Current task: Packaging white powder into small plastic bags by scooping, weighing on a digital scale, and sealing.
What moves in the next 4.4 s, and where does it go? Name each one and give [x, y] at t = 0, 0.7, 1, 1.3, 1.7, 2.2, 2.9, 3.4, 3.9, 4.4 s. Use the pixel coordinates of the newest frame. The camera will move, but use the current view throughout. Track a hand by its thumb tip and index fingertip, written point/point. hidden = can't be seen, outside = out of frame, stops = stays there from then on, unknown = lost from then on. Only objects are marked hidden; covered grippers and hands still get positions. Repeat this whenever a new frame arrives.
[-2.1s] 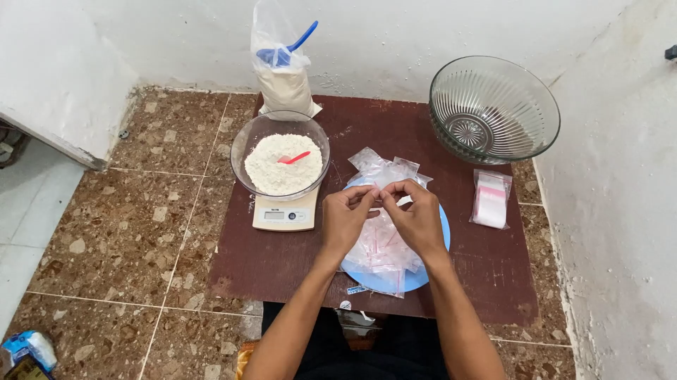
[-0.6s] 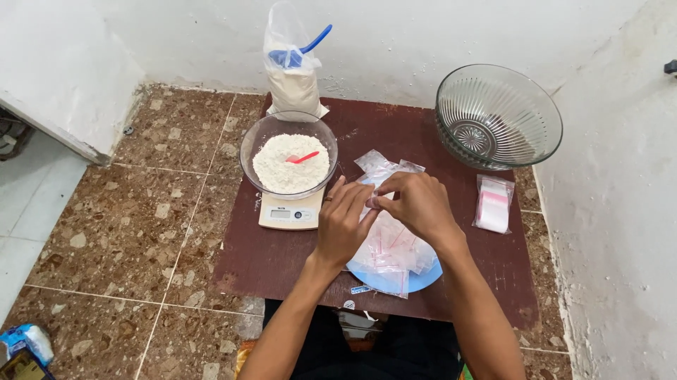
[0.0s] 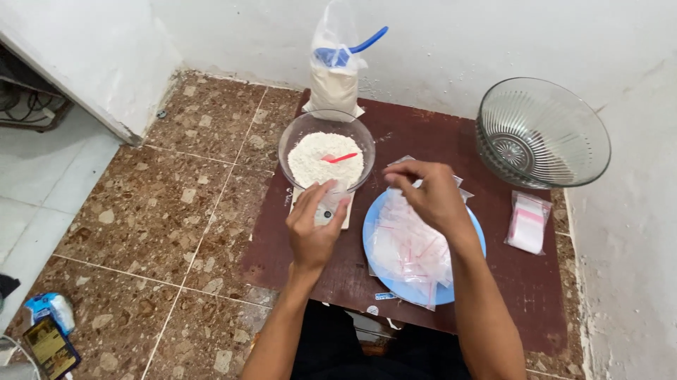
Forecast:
small clear zip bag: [332, 198] [283, 180] [285, 175] [286, 176] [299, 169] [315, 160] [294, 151] [294, 155] [311, 157] [315, 160]
small red plastic spoon: [341, 158] [330, 155] [345, 145] [333, 163] [354, 150] [362, 131] [348, 153] [331, 177] [365, 135] [326, 151]
left hand: [347, 200]/[332, 182] [297, 183]/[283, 167] [299, 181]/[284, 164] [301, 181]/[284, 164] [316, 170]/[298, 150] [336, 158]/[318, 136] [309, 153]/[293, 133] [311, 158]/[293, 137] [327, 163]/[309, 139] [330, 162]/[315, 139]
right hand: [388, 178]/[383, 171] [338, 155]/[335, 145] [356, 137]/[356, 130] [342, 152]/[340, 146] [373, 143]/[372, 137] [383, 118]/[384, 117] [362, 141]/[361, 136] [342, 164]/[340, 158] [388, 124]/[388, 119] [330, 148]/[324, 143]

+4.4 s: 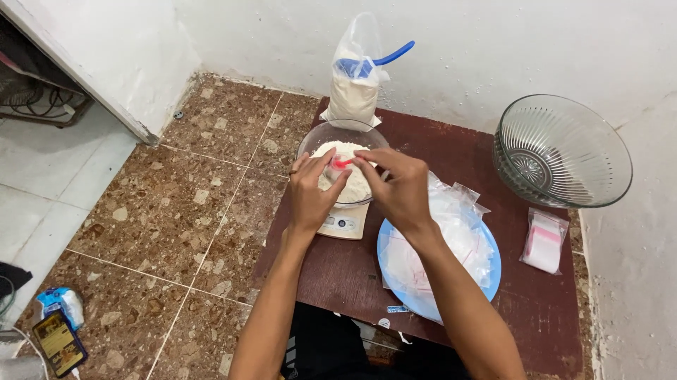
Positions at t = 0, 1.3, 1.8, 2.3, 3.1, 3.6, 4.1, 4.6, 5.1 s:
small clear zip bag: [336, 170] [429, 198] [467, 231] [467, 234] [470, 242] [462, 234] [445, 222] [457, 224] [466, 222]
small red plastic spoon: [348, 161] [375, 177] stops
left hand: [351, 172]/[338, 149] [444, 211]/[435, 177] [462, 218]/[462, 217] [465, 224]/[464, 224] [466, 227]/[469, 231] [471, 250]/[461, 239] [444, 232]/[440, 223] [480, 239]/[472, 230] [478, 233]/[473, 225]
right hand: [355, 159]/[350, 155] [449, 200]/[445, 196] [482, 225]/[486, 209] [480, 227]/[479, 222] [484, 231]/[482, 232] [492, 220]/[486, 215] [460, 239]/[458, 235] [467, 240]/[461, 240] [475, 242]/[471, 239]

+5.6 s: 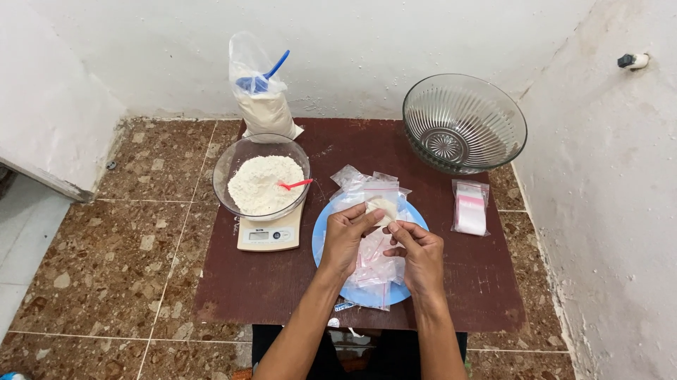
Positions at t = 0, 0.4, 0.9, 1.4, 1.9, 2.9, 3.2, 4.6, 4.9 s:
small clear zip bag: [381, 207] [381, 208] [379, 210] [375, 214] [379, 215] [374, 217] [377, 216] [373, 225] [374, 223]
left hand: [383, 214]/[378, 202] [370, 209]/[370, 199] [379, 215]/[375, 205] [396, 219]/[390, 210] [395, 208]/[389, 206] [396, 210]/[387, 208] [394, 209]/[391, 204] [370, 208]/[378, 205] [370, 206]/[377, 203]
right hand: [390, 224]/[389, 223] [390, 224]/[389, 224] [389, 227]/[388, 226] [388, 232]/[387, 230] [390, 233]/[389, 232] [383, 238]/[383, 237] [388, 235]/[385, 234] [377, 213]/[369, 208] [384, 211]/[370, 207]

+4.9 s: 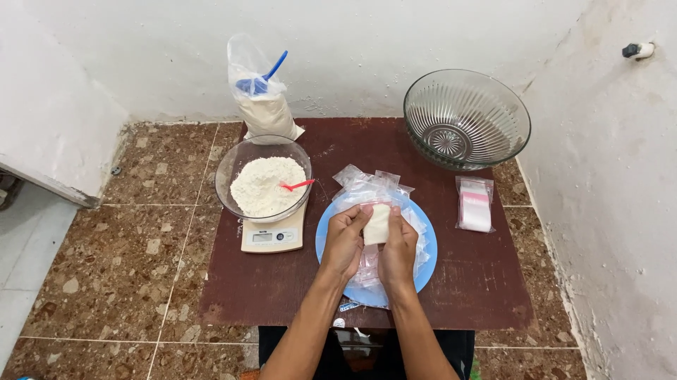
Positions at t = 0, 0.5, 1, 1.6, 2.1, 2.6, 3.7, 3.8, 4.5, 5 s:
small clear zip bag: [377, 222] [368, 208] [356, 211] [345, 211] [345, 210] [349, 213] [347, 208] [347, 208] [347, 207] [351, 202]
left hand: [372, 205]/[379, 202] [347, 197]/[359, 192] [344, 199]/[353, 188] [330, 199]/[340, 187] [336, 198]/[346, 189] [340, 198]/[350, 186] [337, 193]/[349, 179] [336, 194]/[347, 180] [337, 191]/[349, 181] [343, 193]/[350, 177]
right hand: [386, 210]/[372, 205] [406, 216]/[387, 217] [368, 241]/[394, 208] [345, 255]/[361, 214] [343, 258]/[357, 219] [337, 255]/[346, 215] [329, 261]/[332, 220] [331, 269]/[331, 227] [341, 270]/[344, 226] [375, 232]/[371, 221]

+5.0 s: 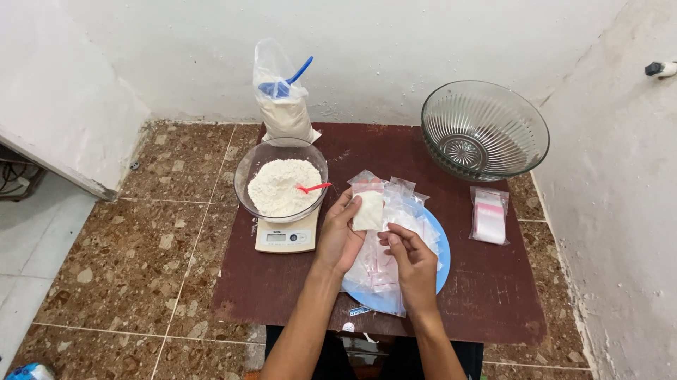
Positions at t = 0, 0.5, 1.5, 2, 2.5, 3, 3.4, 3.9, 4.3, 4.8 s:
small clear zip bag: [368, 207] [373, 210] [337, 227] [303, 243] [306, 245] [308, 245] [306, 246] [309, 247] [287, 240] [260, 217]
left hand: [361, 197]/[368, 182] [364, 199]/[368, 183] [328, 221]/[338, 208] [291, 239]/[299, 225] [295, 240]/[302, 226] [298, 241]/[304, 230] [294, 242]/[300, 228] [297, 242]/[306, 229] [275, 238]/[282, 222] [227, 220]/[252, 203]
right hand: [391, 237]/[387, 226] [385, 223]/[381, 214] [382, 198]/[383, 178] [308, 184]/[309, 151] [307, 189]/[309, 151] [311, 190]/[309, 152] [307, 192]/[305, 154] [317, 194]/[313, 158] [327, 208]/[323, 173] [320, 235]/[307, 195]

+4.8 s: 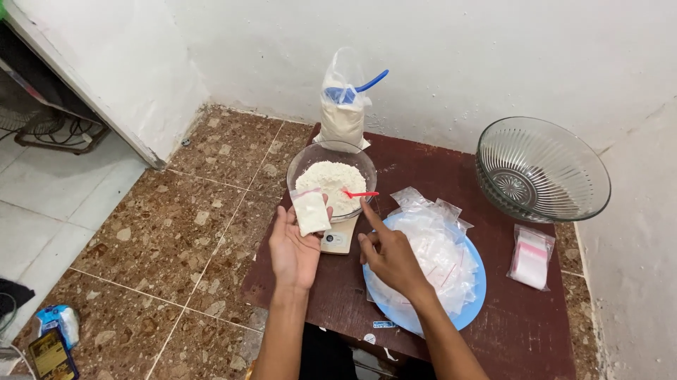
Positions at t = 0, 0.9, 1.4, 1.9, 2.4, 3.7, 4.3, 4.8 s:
small clear zip bag: [310, 211] [337, 197] [347, 202] [391, 221] [413, 230] [424, 238] [435, 239] [435, 242]
left hand: [281, 208]/[305, 197] [294, 194]/[328, 184] [339, 202]/[345, 188] [380, 217]/[389, 208] [403, 219]/[417, 210] [425, 244]/[426, 234] [435, 254]/[431, 245] [441, 254]/[437, 239]
right hand: [364, 240]/[359, 199] [358, 248]/[341, 206] [364, 253]/[348, 212] [400, 228]/[396, 228] [417, 230]/[411, 230] [435, 213]/[421, 215] [449, 213]/[431, 217] [450, 217]/[432, 215]

